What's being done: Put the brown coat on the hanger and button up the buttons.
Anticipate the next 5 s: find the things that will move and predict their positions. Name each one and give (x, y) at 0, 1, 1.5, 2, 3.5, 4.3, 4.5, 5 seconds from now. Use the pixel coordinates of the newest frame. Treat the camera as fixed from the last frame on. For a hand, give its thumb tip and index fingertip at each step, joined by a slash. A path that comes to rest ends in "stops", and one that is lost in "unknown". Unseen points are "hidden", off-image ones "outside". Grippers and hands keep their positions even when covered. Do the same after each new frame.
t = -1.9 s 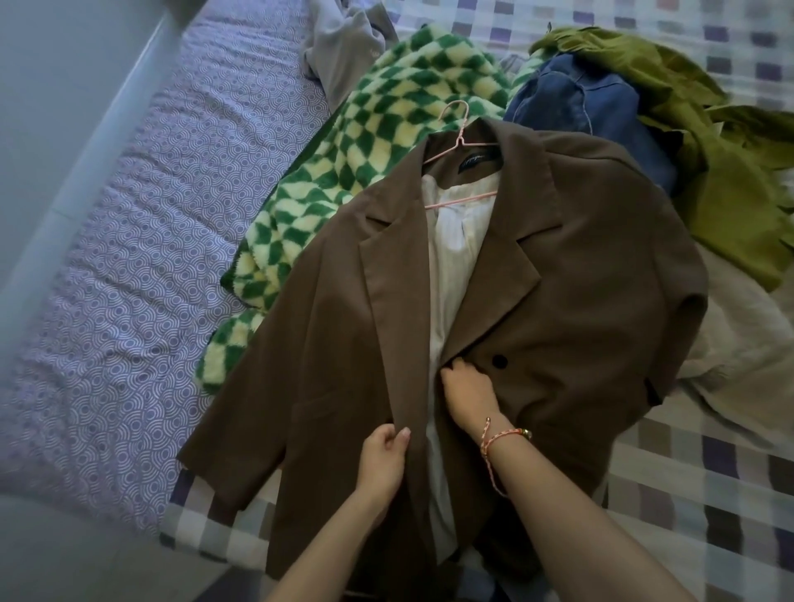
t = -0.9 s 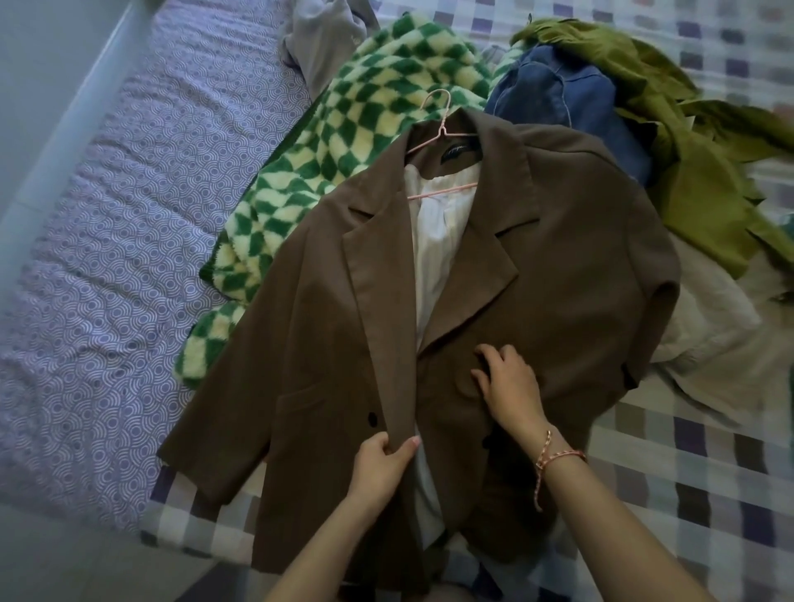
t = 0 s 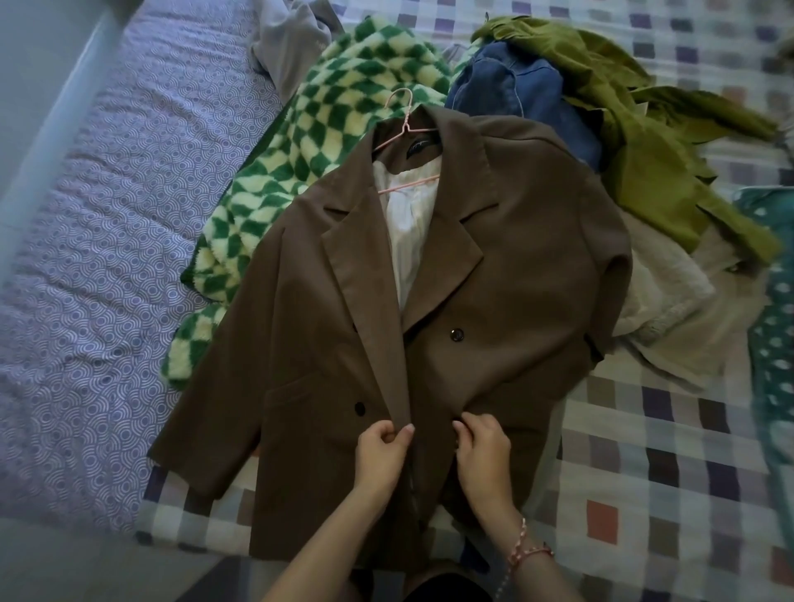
brown coat: (416, 323) (418, 324) (417, 322) (417, 322) (416, 327) (436, 270) (423, 266) (369, 285)
pink wire hanger: (406, 135) (406, 135) (406, 135) (406, 135) (406, 135) (411, 137) (401, 112) (306, 42)
left hand: (411, 424)/(411, 434) (407, 413)/(423, 422) (418, 429)/(426, 429) (417, 424)/(423, 422) (383, 343)/(383, 340) (417, 130)/(407, 147) (411, 110)/(400, 125) (291, 67)/(283, 46)
right hand: (458, 420)/(456, 413) (434, 416)/(429, 416) (434, 414)/(428, 419) (421, 412)/(430, 404) (481, 310)/(476, 321) (433, 149)/(430, 152) (441, 109)/(435, 110) outside/(278, 25)

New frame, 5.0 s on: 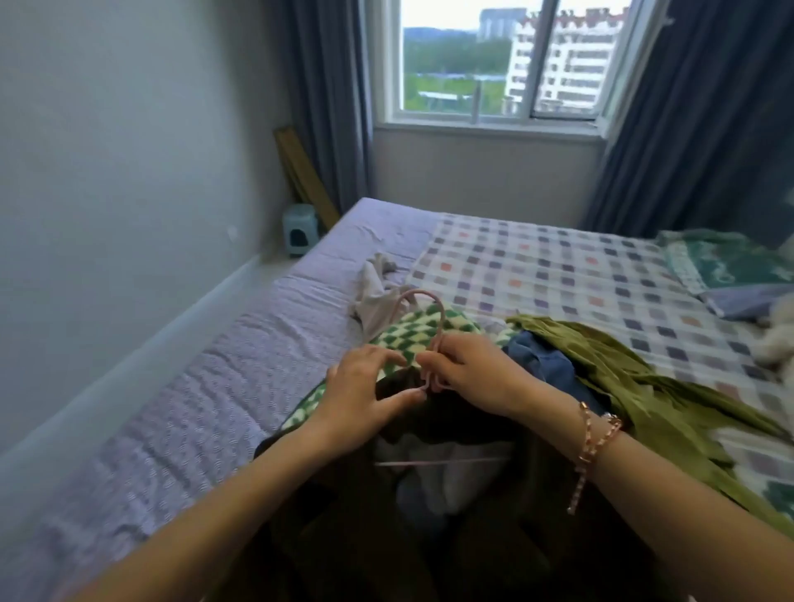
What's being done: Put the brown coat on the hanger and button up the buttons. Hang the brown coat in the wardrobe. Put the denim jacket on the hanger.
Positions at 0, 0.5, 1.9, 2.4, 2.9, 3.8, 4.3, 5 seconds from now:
brown coat: (440, 521) outside hidden hidden hidden hidden hidden hidden
left hand: (424, 394)/(411, 369) outside unknown
right hand: (413, 350)/(420, 374) outside unknown

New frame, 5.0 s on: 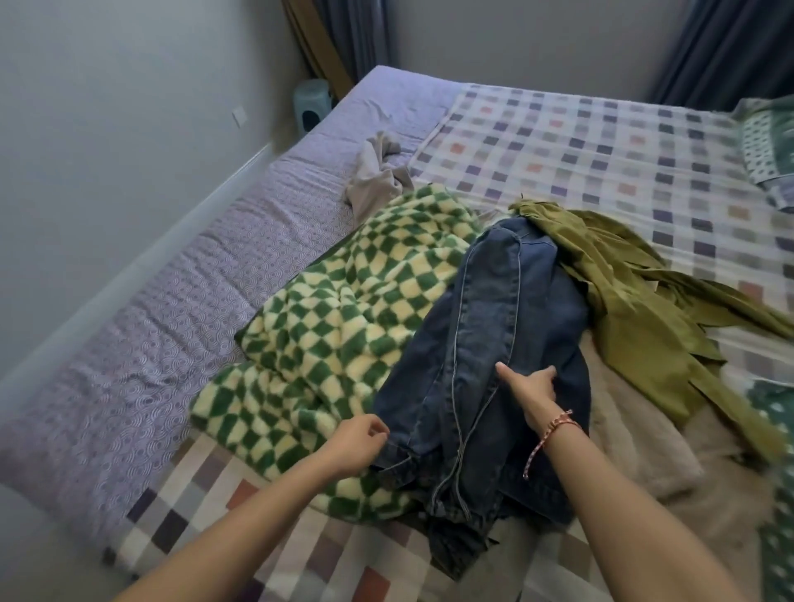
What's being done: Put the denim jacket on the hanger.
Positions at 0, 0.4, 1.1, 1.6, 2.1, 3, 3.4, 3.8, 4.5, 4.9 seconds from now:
blue denim jacket: (490, 366) (498, 360) (431, 390) (429, 409) (364, 478) (159, 597) hidden hidden hidden hidden
left hand: (382, 426)/(387, 428) (450, 348)/(418, 345) (267, 422)/(271, 410) (400, 344)/(396, 360) (277, 562)/(304, 528) outside unknown
right hand: (498, 365)/(551, 372) (408, 398)/(398, 399) (476, 343)/(536, 329) (406, 375)/(409, 348) (391, 380)/(382, 368) outside unknown

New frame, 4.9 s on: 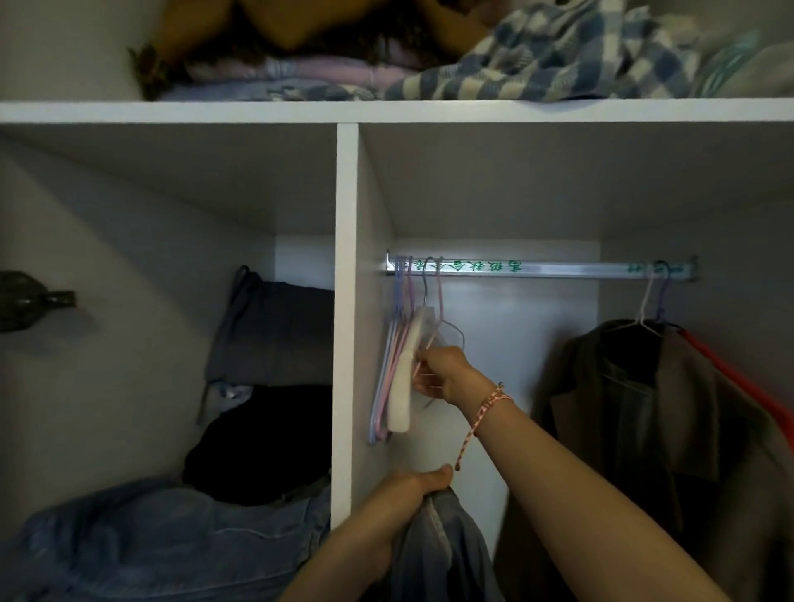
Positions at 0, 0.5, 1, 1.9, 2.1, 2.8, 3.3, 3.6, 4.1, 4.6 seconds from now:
blue denim jacket: (440, 552) (443, 545) outside outside outside hidden outside outside outside outside
pink wire hanger: (440, 345) (504, 322) (554, 488) hidden hidden hidden outside outside outside outside
left hand: (456, 470)/(455, 483) (462, 477)/(464, 494) (510, 563)/(515, 575) outside outside unknown
right hand: (418, 360)/(416, 363) (514, 340)/(507, 348) (551, 439)/(563, 472) unknown

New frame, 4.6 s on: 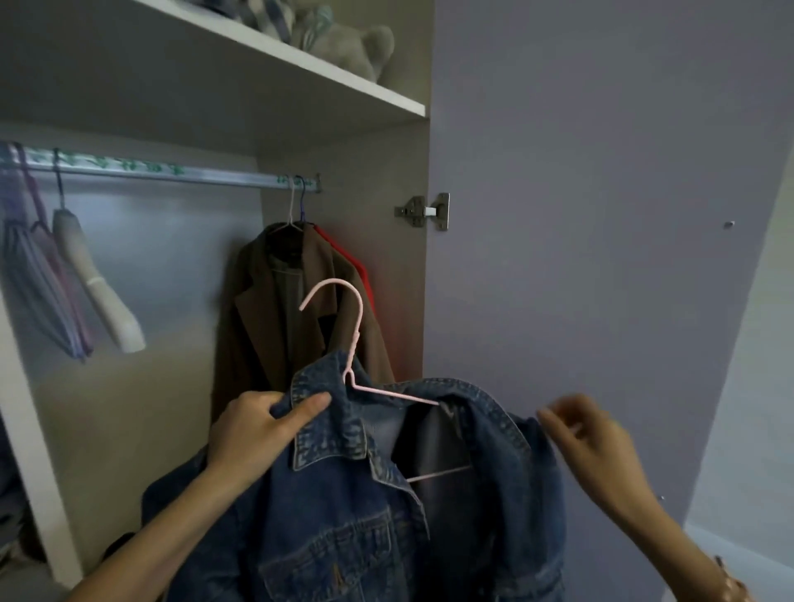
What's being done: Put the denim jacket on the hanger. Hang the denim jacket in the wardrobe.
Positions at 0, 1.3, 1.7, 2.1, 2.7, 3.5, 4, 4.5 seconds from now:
blue denim jacket: (372, 503) (352, 535) (350, 531) (386, 519) (344, 407) (267, 290) (278, 308) (258, 285)
pink wire hanger: (357, 397) (344, 432) (388, 433) (446, 424) (338, 287) (248, 201) (252, 216) (252, 216)
left hand: (325, 403)/(282, 436) (342, 397)/(326, 401) (387, 412)/(378, 408) (355, 378)/(321, 409) (298, 305)/(280, 295) (278, 270)/(265, 267) (260, 297)/(263, 281) (159, 300)/(169, 280)
right hand: (526, 412)/(541, 424) (419, 400)/(406, 439) (380, 392)/(363, 415) (428, 399)/(408, 421) (341, 306)/(325, 322) (255, 211)/(260, 226) (274, 251)/(283, 238) (84, 305)/(102, 304)

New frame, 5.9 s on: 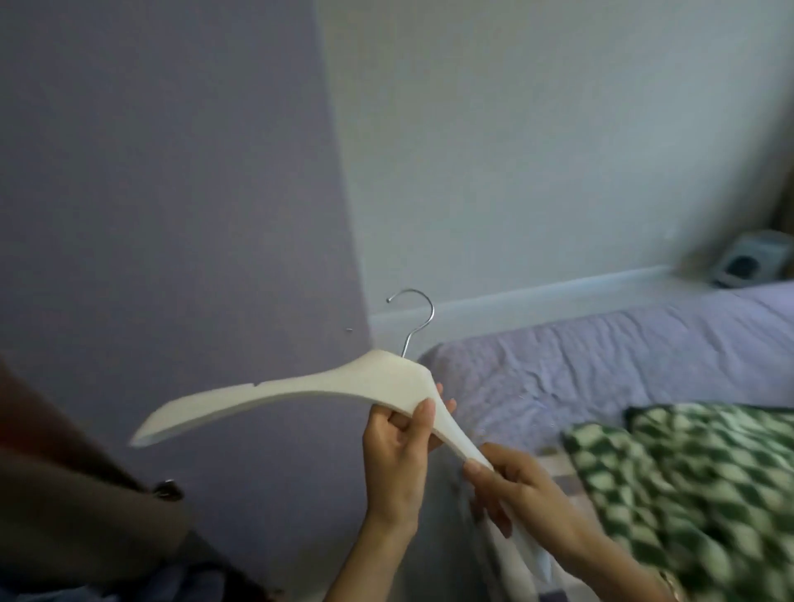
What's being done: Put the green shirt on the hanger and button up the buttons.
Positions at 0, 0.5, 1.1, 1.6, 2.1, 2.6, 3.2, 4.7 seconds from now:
wide white hanger: (378, 382) (725, 512) outside outside outside outside hidden hidden
left hand: (428, 402)/(424, 379) (654, 508)/(664, 462) (761, 550)/(764, 529) outside outside outside unknown
right hand: (457, 468)/(477, 489) outside/(793, 562) outside outside outside outside unknown

